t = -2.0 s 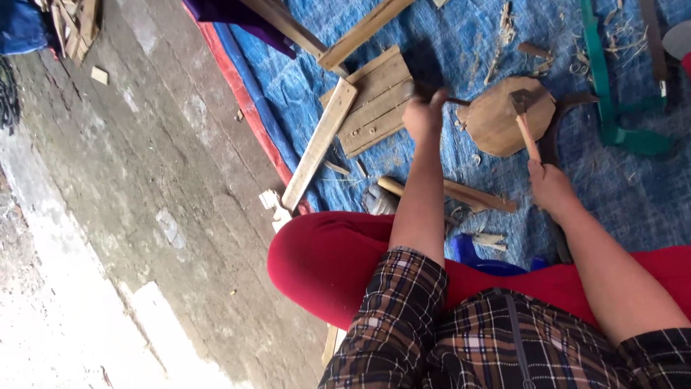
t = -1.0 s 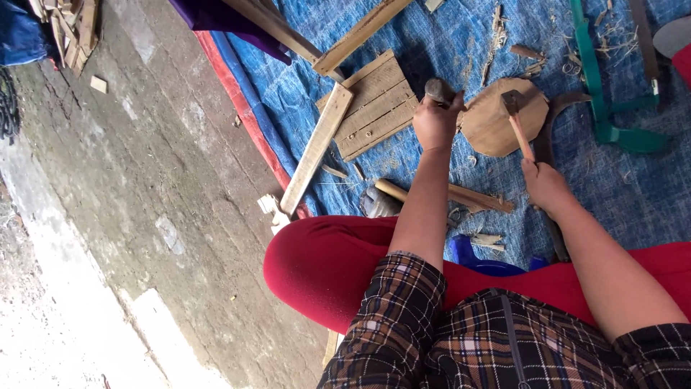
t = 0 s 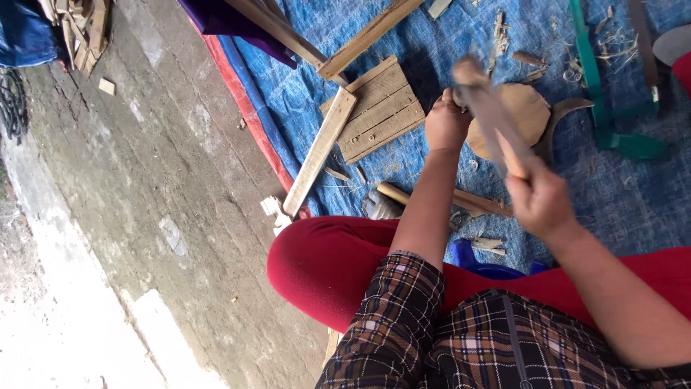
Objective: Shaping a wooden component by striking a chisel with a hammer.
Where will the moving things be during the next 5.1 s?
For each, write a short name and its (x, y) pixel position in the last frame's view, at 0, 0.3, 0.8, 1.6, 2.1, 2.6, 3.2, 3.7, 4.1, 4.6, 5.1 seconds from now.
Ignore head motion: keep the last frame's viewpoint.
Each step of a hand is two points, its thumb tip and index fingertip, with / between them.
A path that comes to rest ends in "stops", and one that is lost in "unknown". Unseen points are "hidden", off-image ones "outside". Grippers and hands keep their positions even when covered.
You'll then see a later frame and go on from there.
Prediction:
wood-handled chisel: (459, 103) (455, 106) (465, 104) (453, 105) (417, 118) (425, 112) (440, 101) (439, 107) (438, 108) (437, 107) (461, 108)
claw hammer: (512, 158) (511, 163) (525, 161) (521, 146) (516, 153) (513, 156) (516, 155) (517, 155) (516, 155) (516, 156) (518, 140)
left hand: (475, 105)/(455, 101) (475, 105)/(450, 103) (480, 106)/(460, 105) (471, 103)/(453, 98) (411, 110)/(406, 119) (438, 102)/(428, 113) (460, 95)/(444, 102) (459, 100)/(440, 107) (459, 101)/(440, 109) (460, 101)/(440, 108) (477, 106)/(456, 104)
right hand: (515, 179)/(512, 159) (510, 181)/(510, 176) (519, 181)/(516, 173) (522, 167)/(522, 177) (516, 167)/(522, 185) (520, 167)/(529, 179) (519, 168)/(530, 180) (517, 168)/(529, 180) (520, 168)/(531, 179) (518, 168)/(529, 179) (519, 164)/(519, 169)

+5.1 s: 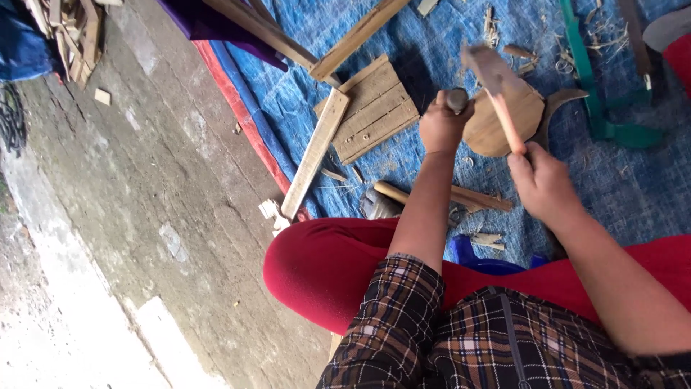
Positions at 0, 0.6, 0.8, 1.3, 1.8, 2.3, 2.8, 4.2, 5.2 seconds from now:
wood-handled chisel: (456, 105) (456, 103) (455, 103) (453, 101) (433, 102) (390, 133) (398, 173) stops
claw hammer: (513, 136) (541, 159) (504, 152) (500, 153) (524, 146) (528, 148) (531, 150) (532, 142) (543, 138)
roughly round wooden board: (502, 118) (502, 118) (502, 118) (502, 118) (502, 118) (502, 118) (502, 122) (517, 113) (520, 118)
left hand: (471, 102)/(450, 101) (472, 102)/(452, 101) (472, 101)/(451, 100) (474, 104)/(450, 103) (451, 103)/(440, 111) (397, 126)/(382, 129) (452, 128)/(447, 123) (473, 109)/(474, 110) (494, 118)/(485, 123)
right hand: (515, 161)/(515, 165) (537, 187)/(528, 165) (514, 177)/(513, 171) (503, 173)/(498, 179) (525, 160)/(525, 184) (526, 159)/(527, 182) (532, 163)/(527, 182) (529, 156)/(535, 170) (538, 151)/(533, 168)

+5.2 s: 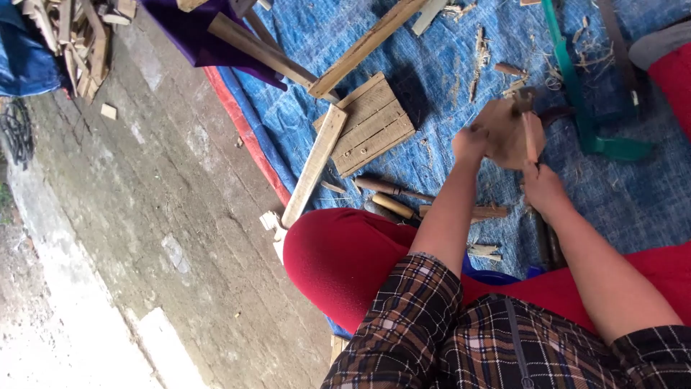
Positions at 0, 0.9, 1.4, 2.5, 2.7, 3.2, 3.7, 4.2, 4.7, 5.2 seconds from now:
wood-handled chisel: (393, 190) (393, 190) (396, 183) (441, 113) (434, 113) (433, 119) (434, 117) (434, 121) (430, 123) (430, 125)
claw hammer: (532, 151) (518, 159) (520, 159) (515, 153) (514, 153) (512, 152) (501, 157) (499, 150) (485, 169) (493, 184)
roughly round wooden board: (509, 133) (475, 139) stops
left hand: (485, 132)/(477, 137) (428, 146)/(427, 146) (381, 170)/(364, 179) (456, 118)/(444, 97) (457, 113)/(435, 103) (453, 119)/(435, 107) (453, 115)/(436, 105) (455, 120)/(439, 111) (451, 121)/(435, 109) (445, 128)/(433, 113)
right hand: (527, 163)/(524, 180) (517, 168)/(515, 187) (518, 170)/(520, 192) (512, 165)/(516, 183) (512, 164)/(517, 183) (507, 163)/(519, 179) (499, 169)/(506, 188) (497, 164)/(505, 176) (490, 190)/(489, 187) (493, 200)/(491, 192)

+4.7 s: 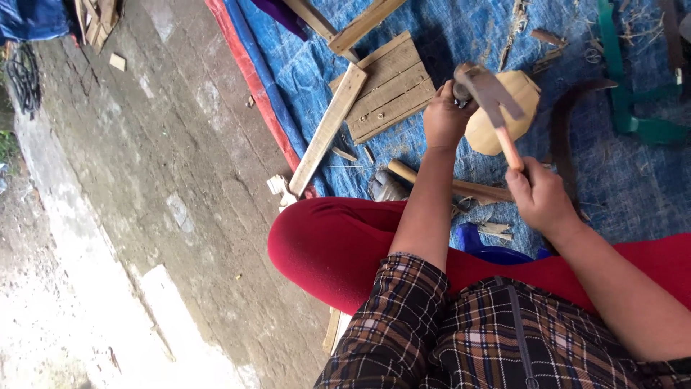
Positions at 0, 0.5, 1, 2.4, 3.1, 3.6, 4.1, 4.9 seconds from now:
wood-handled chisel: (461, 97) (460, 99) (454, 107) (442, 101) (455, 99) (443, 95) (411, 98) (423, 173)
claw hammer: (511, 152) (518, 169) (497, 158) (518, 149) (513, 154) (531, 151) (592, 137) (662, 162)
roughly round wooden board: (501, 112) (501, 112) (501, 112) (501, 112) (501, 112) (501, 112) (501, 112) (510, 129)
curved sickle knife: (559, 132) (559, 132) (559, 132) (559, 132) (559, 132) (559, 132) (559, 132) (573, 145)
left hand: (477, 98)/(461, 84) (470, 106)/(458, 88) (465, 106)/(452, 95) (461, 97)/(442, 102) (471, 101)/(452, 94) (456, 94)/(439, 87) (417, 87)/(407, 92) (473, 145)/(451, 146)
right hand: (514, 176)/(513, 173) (516, 186)/(514, 178) (500, 175)/(503, 176) (517, 155)/(516, 181) (514, 175)/(510, 176) (526, 156)/(520, 177) (574, 152)/(596, 156) (566, 174)/(593, 164)

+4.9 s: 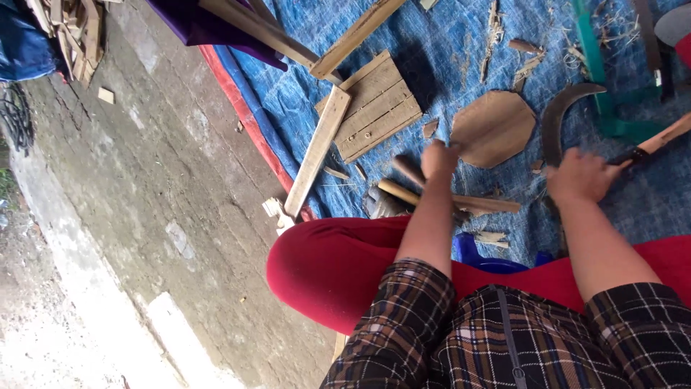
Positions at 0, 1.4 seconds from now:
claw hammer: (646, 149) (641, 172)
roughly round wooden board: (492, 129) (464, 115)
curved sickle knife: (552, 140) (492, 113)
left hand: (461, 146)/(441, 148) (459, 121)/(460, 117)
right hand: (555, 168)/(581, 156) (505, 144)/(513, 141)

